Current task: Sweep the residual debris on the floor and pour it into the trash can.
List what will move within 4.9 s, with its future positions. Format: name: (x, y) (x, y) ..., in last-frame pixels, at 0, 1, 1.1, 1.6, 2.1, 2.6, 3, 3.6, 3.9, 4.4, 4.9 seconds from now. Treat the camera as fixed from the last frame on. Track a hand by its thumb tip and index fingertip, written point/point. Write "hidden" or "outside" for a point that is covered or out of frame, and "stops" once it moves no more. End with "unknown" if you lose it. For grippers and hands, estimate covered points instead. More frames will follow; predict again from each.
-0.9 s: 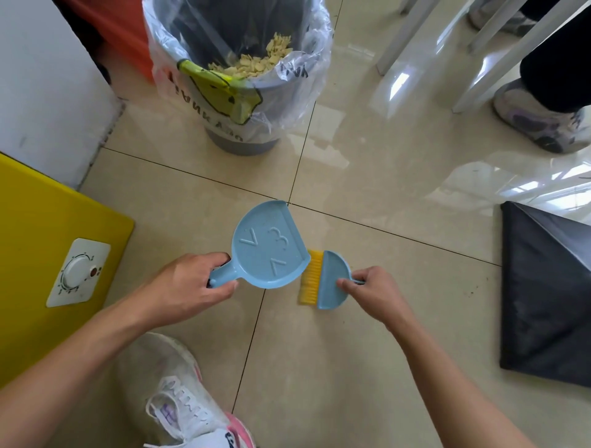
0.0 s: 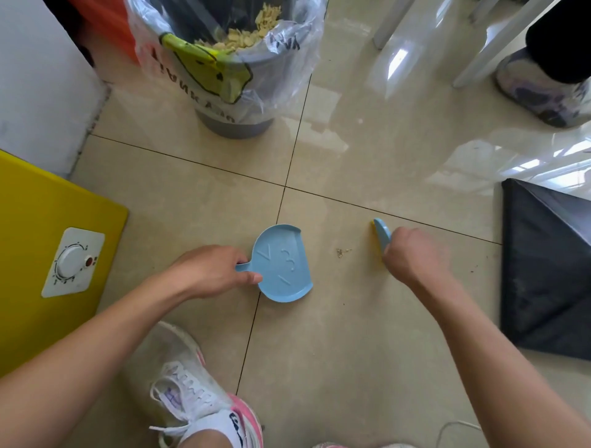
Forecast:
small blue dustpan: (281, 263) (281, 262) (279, 262) (272, 278) (275, 185) outside outside outside outside outside (188, 171)
blue hand brush with yellow bristles: (381, 236) (307, 261) (299, 254) (292, 265) (378, 183) (357, 22) outside outside outside outside (198, 170)
left hand: (259, 272)/(234, 279) (262, 271)/(235, 277) (260, 271)/(233, 278) (252, 285)/(225, 289) (243, 203)/(203, 214) outside/(183, 50) outside (138, 26)/(146, 20) (139, 19)/(149, 19) outside/(185, 38) (185, 218)/(200, 254)
right hand: (398, 245)/(397, 245) (326, 261)/(331, 269) (321, 255)/(330, 266) (309, 266)/(315, 277) (406, 209)/(418, 232) (383, 62)/(401, 97) (337, 14)/(330, 19) outside/(258, 3) outside/(272, 12) outside/(278, 4) (227, 186)/(252, 224)

